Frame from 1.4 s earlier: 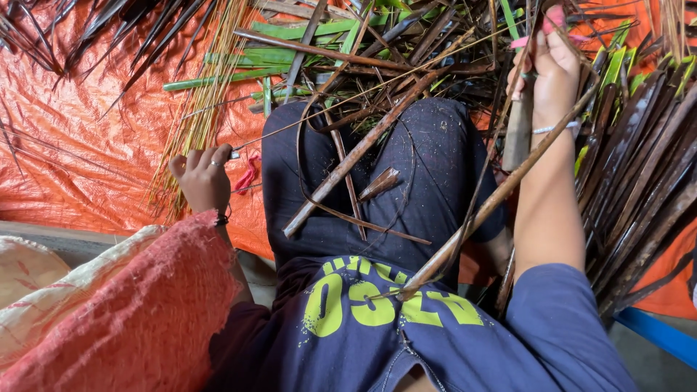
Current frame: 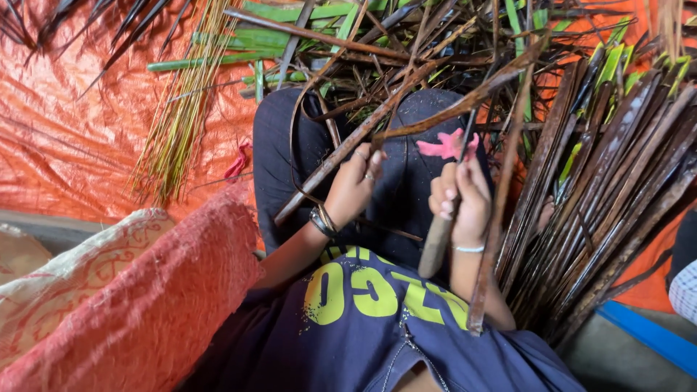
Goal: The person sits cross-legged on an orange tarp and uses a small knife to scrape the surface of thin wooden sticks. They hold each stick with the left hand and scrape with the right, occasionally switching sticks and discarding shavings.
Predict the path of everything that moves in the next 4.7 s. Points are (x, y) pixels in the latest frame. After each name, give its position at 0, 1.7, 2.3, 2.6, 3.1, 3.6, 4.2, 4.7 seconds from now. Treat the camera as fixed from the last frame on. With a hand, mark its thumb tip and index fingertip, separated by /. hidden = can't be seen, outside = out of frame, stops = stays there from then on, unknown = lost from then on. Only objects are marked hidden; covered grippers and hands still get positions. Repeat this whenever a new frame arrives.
curved knife with wooden handle: (453, 196) (406, 158) (433, 169) (383, 181) (383, 182) (421, 171) (423, 163) (527, 122)
long thin palm midrib stick: (463, 103) hidden (410, 99) (417, 81) (454, 100) (451, 99) (437, 117) (434, 126)
broad brown palm leaf strip: (468, 100) hidden (405, 109) (413, 87) (381, 105) stops
narrow brown palm leaf strip: (502, 191) (479, 88) stops
left hand: (382, 160)/(385, 158) (340, 147)/(348, 142) (368, 152)/(372, 149) (367, 155)/(371, 150) (369, 167)/(373, 178) (351, 187)/(364, 181) (321, 192)/(334, 176) (260, 200)/(280, 190)
right hand: (459, 165)/(448, 158) (399, 168)/(397, 171) (426, 188)/(463, 122) (391, 188)/(387, 142) (388, 190)/(371, 165) (423, 163)/(405, 136) (431, 159)/(417, 130) (532, 117)/(538, 87)

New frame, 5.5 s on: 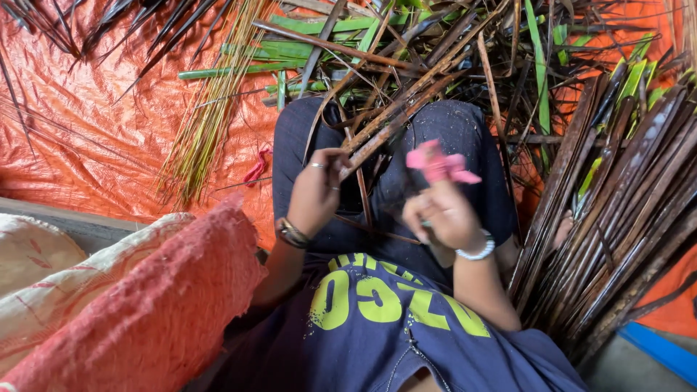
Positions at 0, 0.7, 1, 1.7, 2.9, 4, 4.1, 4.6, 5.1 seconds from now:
curved knife with wooden handle: (427, 196) (448, 161) (418, 182) (455, 172) (454, 175) (381, 205) (394, 205) (402, 204) (415, 191)
long thin palm midrib stick: (461, 116) (472, 100) (489, 104) (467, 110) (456, 117) (456, 108) (459, 110) (452, 115) (444, 130)
left hand: (338, 165)/(343, 153) (349, 182)/(357, 168) (340, 182)/(347, 173) (324, 188)/(331, 178) (332, 205)/(340, 205) (361, 196)/(371, 196) (359, 197)/(370, 202) (353, 200)/(358, 220) (345, 214)/(343, 230)
right hand: (422, 195)/(406, 175) (449, 153)/(436, 127) (420, 178)/(412, 187) (446, 173)/(450, 180) (453, 160)/(437, 134) (394, 208)/(370, 187) (402, 203)/(381, 181) (406, 200)/(382, 184) (421, 191)/(406, 160)

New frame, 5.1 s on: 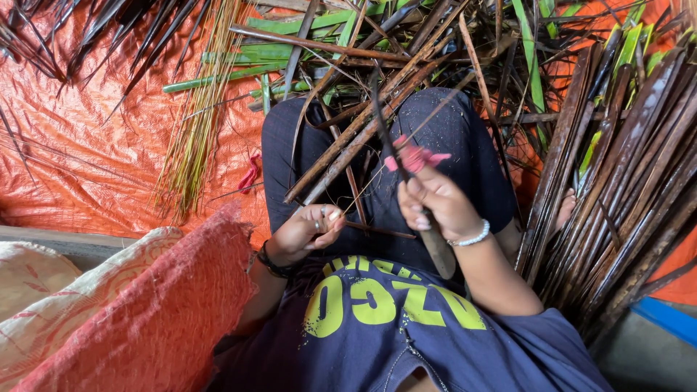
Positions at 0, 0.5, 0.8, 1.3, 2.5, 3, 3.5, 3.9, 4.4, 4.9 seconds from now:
curved knife with wooden handle: (405, 183) (373, 220) (459, 170) (414, 193) (388, 197) (424, 185) (443, 173) (382, 199) (399, 180) (403, 159)
long thin palm midrib stick: (430, 118) (441, 110) (430, 140) (444, 130) (435, 155) (403, 153) hidden hidden hidden hidden
short thin stick: hidden hidden hidden hidden hidden hidden hidden (386, 164) (376, 169) (372, 175)
left hand: (339, 212)/(339, 228) (337, 212)/(336, 232) (314, 217)/(318, 232) (373, 179)/(382, 179) (353, 179)/(358, 171) (258, 160)/(262, 152) (208, 148)/(209, 117) (355, 189)/(362, 202) (358, 197)/(368, 207) (355, 198)/(363, 213)
right hand: (412, 183)/(394, 152) (383, 218)/(362, 207) (457, 164)/(441, 138) (416, 192)/(396, 160) (394, 193)/(372, 170) (423, 172)/(413, 160) (447, 177)/(431, 143) (387, 200)/(367, 172) (398, 176)/(386, 151) (403, 160)/(397, 132)

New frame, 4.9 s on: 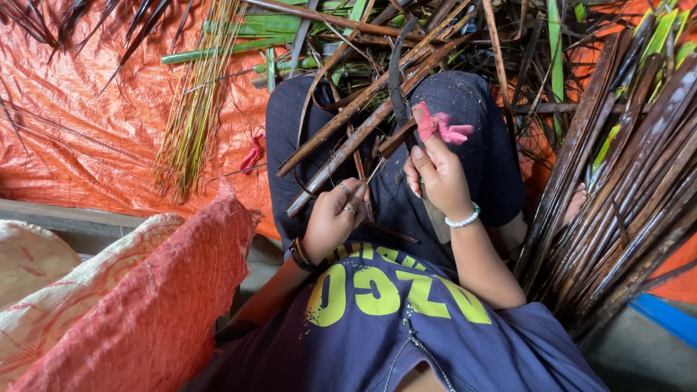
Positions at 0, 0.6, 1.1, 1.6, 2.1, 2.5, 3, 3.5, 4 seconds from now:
curved knife with wooden handle: (414, 147) (440, 180) (428, 171) (444, 167) (487, 148) (415, 186) (484, 148) (434, 178) (439, 176)
left hand: (362, 186)/(370, 202) (360, 191)/(368, 201) (365, 210)/(367, 204) (363, 201)/(366, 205) (356, 206)/(359, 211) (360, 189)/(368, 196) (350, 196)/(358, 205) (366, 200)/(369, 204) (363, 196)/(370, 208)
right hand: (414, 148)/(409, 119) (445, 161)/(425, 128) (426, 165)/(422, 164) (438, 173)/(428, 156) (487, 151)/(470, 120) (411, 178)/(399, 165) (482, 136)/(485, 143) (425, 163)/(424, 173) (434, 167)/(413, 135)

